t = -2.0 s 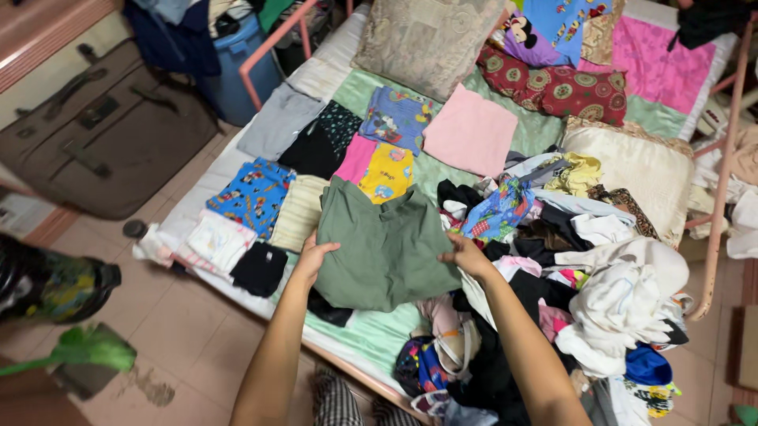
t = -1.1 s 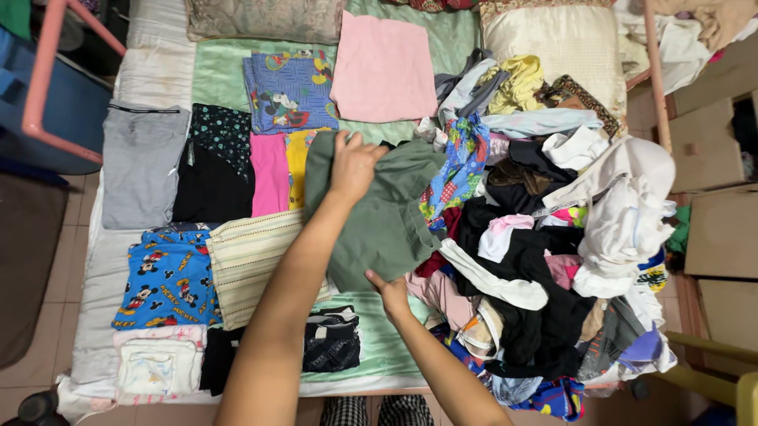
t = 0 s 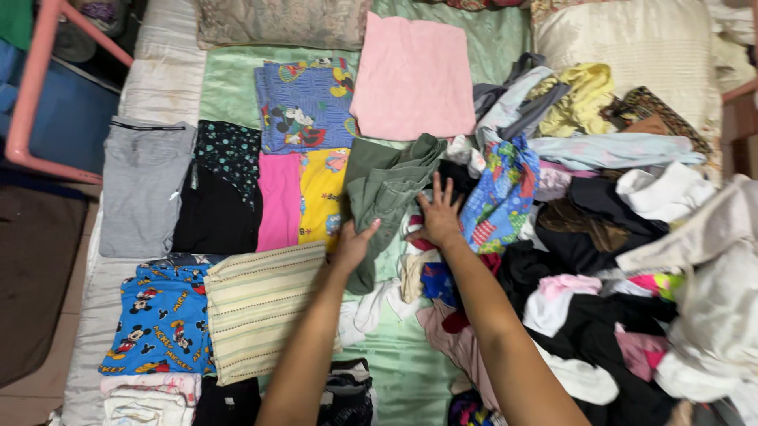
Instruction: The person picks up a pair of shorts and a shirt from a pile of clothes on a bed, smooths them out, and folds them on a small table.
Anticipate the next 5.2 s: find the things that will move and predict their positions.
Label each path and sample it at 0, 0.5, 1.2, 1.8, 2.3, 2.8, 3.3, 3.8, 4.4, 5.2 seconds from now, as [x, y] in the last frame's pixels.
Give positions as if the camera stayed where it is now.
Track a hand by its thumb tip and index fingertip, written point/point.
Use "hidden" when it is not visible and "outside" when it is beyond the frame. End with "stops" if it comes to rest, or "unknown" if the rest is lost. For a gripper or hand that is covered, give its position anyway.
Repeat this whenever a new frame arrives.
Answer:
olive green shorts: [383, 195] [388, 201] [415, 226] [414, 263] [416, 255] [393, 264] [393, 264] [393, 264] [395, 248] [383, 232]
bunch of white, red and cream clothes: [417, 251] [418, 272] [638, 287] [632, 305] [625, 309] [605, 318] stops
small white sock: [381, 302] [381, 302] [381, 302] [381, 302] [379, 308] [377, 314] [362, 318] [396, 304] [411, 253] [423, 256]
left hand: [376, 222]/[370, 217] [377, 213]/[372, 208] [427, 264]/[431, 246] [555, 332]/[561, 301] [392, 315]/[376, 293] [342, 337]/[342, 323] [325, 326]/[331, 309] [343, 296]/[335, 283] [374, 240]/[362, 226] [324, 250]/[307, 226]
right hand: [410, 243]/[416, 193] [422, 286]/[427, 232] [646, 282]/[666, 250] [628, 304]/[658, 272] [618, 302]/[681, 270] [374, 352]/[380, 337] [380, 346]/[381, 333] [398, 335]/[399, 325] [408, 262]/[405, 234] [423, 247]/[421, 216]

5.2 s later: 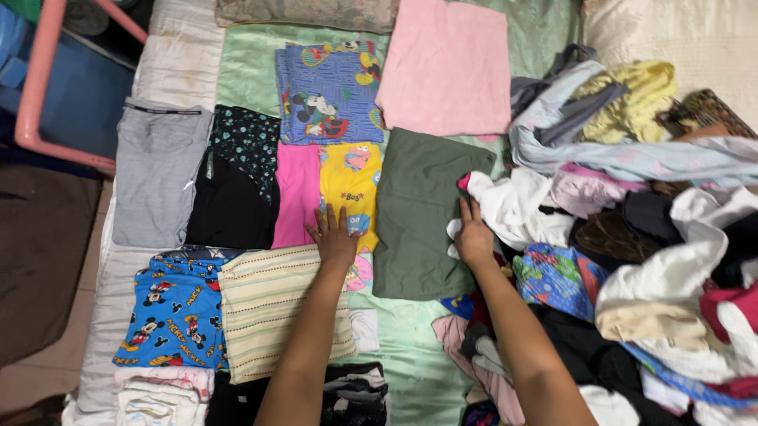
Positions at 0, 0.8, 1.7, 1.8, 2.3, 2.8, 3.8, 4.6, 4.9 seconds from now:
royal blue patterned pants: hidden [441, 281] [602, 383] [621, 376] [571, 334] [600, 310] [440, 319] stops
bunch of pale pink and maroon clothes: [474, 355] [480, 336] outside outside outside outside outside stops
left hand: [360, 231]/[343, 206] [456, 322]/[465, 289] outside/[722, 403] outside/[698, 402] [659, 355]/[644, 332] [697, 369]/[674, 320] outside outside outside
right hand: [463, 231]/[462, 198] [496, 330]/[495, 316] outside outside [700, 383]/[729, 366] outside outside outside outside

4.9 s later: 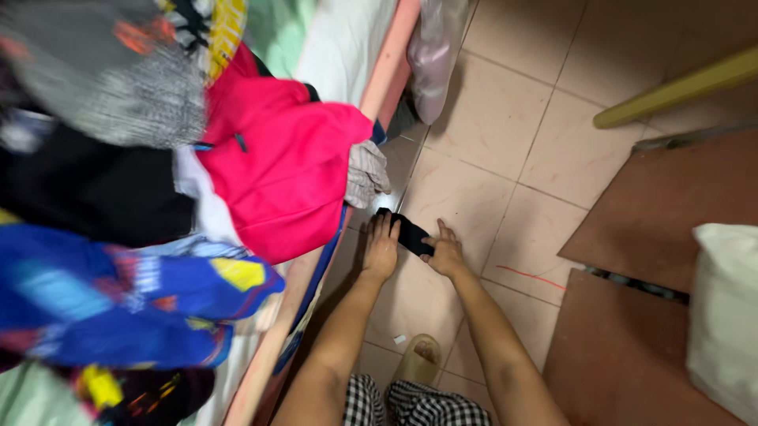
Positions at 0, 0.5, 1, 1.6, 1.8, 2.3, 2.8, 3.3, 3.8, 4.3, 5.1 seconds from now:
royal blue patterned pants: [107, 296] [107, 296] [107, 296] [107, 296] [5, 42] [109, 67] outside outside outside outside hidden
black sock: [410, 234] [416, 229] [424, 301] outside outside outside outside hidden hidden hidden hidden
left hand: [389, 245]/[396, 221] [398, 238]/[405, 211] [383, 304]/[385, 263] unknown
right hand: [422, 261]/[423, 243] [421, 237]/[425, 229] [432, 298]/[419, 257] outside outside outside outside outside outside unknown

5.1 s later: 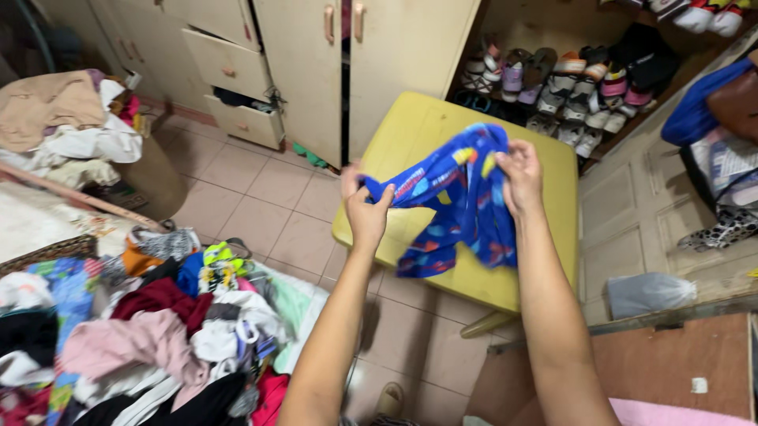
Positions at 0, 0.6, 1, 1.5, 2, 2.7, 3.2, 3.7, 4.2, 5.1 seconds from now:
royal blue patterned pants: [462, 201] [460, 214] [455, 182] [468, 156] [441, 168] [423, 182] [413, 186] [414, 183] [421, 180] [403, 195]
left hand: [387, 185]/[382, 189] [421, 164]/[413, 159] [413, 157]/[417, 151] [444, 124]/[445, 123] [433, 145]/[437, 146] [407, 183]/[400, 179] [396, 177]/[393, 175] [396, 177]/[393, 177] [406, 174]/[403, 175] [384, 189]/[375, 186]
right hand: [492, 160]/[505, 145] [448, 160]/[445, 166] [471, 149]/[478, 128] [479, 143]/[475, 134] [447, 170]/[444, 165] [431, 167]/[424, 166] [422, 174]/[413, 172] [419, 176]/[412, 166] [430, 168]/[420, 165] [459, 168]/[472, 153]

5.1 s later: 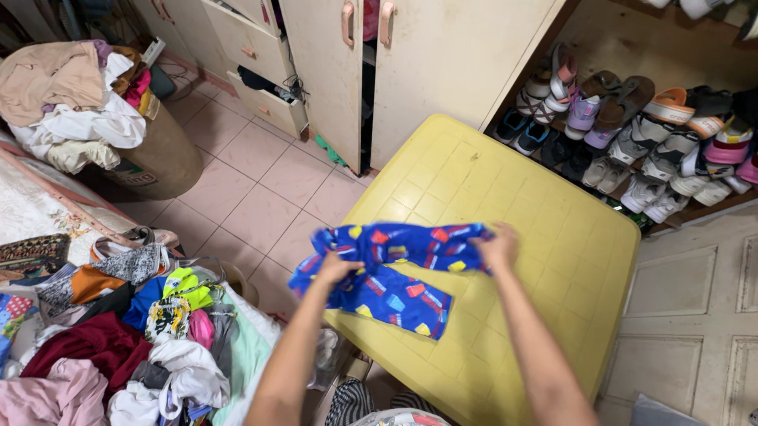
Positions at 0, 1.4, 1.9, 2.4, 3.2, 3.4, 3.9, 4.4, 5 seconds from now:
royal blue patterned pants: [385, 270] [421, 280] [423, 275] [422, 265] [425, 268] [421, 267] [423, 267] [425, 273] [426, 275]
left hand: [364, 258]/[358, 248] [399, 257]/[403, 241] [402, 244]/[396, 234] [407, 243]/[403, 233] [425, 253]/[422, 242] [412, 234]/[409, 231] [410, 248]/[409, 234] [412, 251]/[409, 237] [420, 257]/[424, 251]
right hand: [465, 243]/[486, 226] [442, 228]/[436, 222] [440, 235]/[435, 228] [441, 237]/[437, 227] [448, 247]/[445, 235] [444, 253]/[437, 235] [444, 245]/[441, 233] [437, 258]/[434, 240] [454, 257]/[446, 244]

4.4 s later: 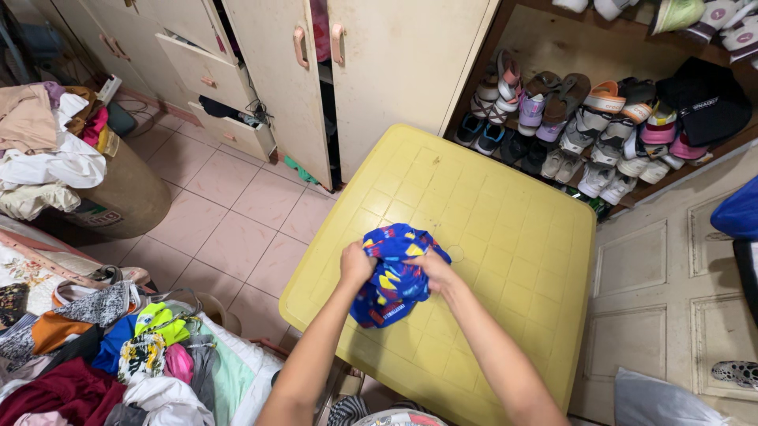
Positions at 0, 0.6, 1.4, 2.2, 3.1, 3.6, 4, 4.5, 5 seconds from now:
royal blue patterned pants: [394, 275] [396, 276] [393, 274] [386, 258] [357, 230] [372, 253] [383, 212] [374, 249] [376, 258]
left hand: [380, 254]/[376, 242] [387, 259]/[391, 253] [399, 255]/[407, 252] [326, 248]/[328, 250] [254, 241]/[265, 233] [298, 285]/[299, 286] [259, 198]/[268, 194] [282, 283]/[286, 292] [281, 296]/[274, 294]
right hand: [404, 258]/[400, 241] [419, 255]/[412, 243] [411, 238]/[414, 235] [491, 213]/[493, 204] [498, 221]/[503, 224] [483, 310]/[489, 294] [540, 211]/[537, 208] [505, 274]/[508, 274] [522, 280]/[517, 275]

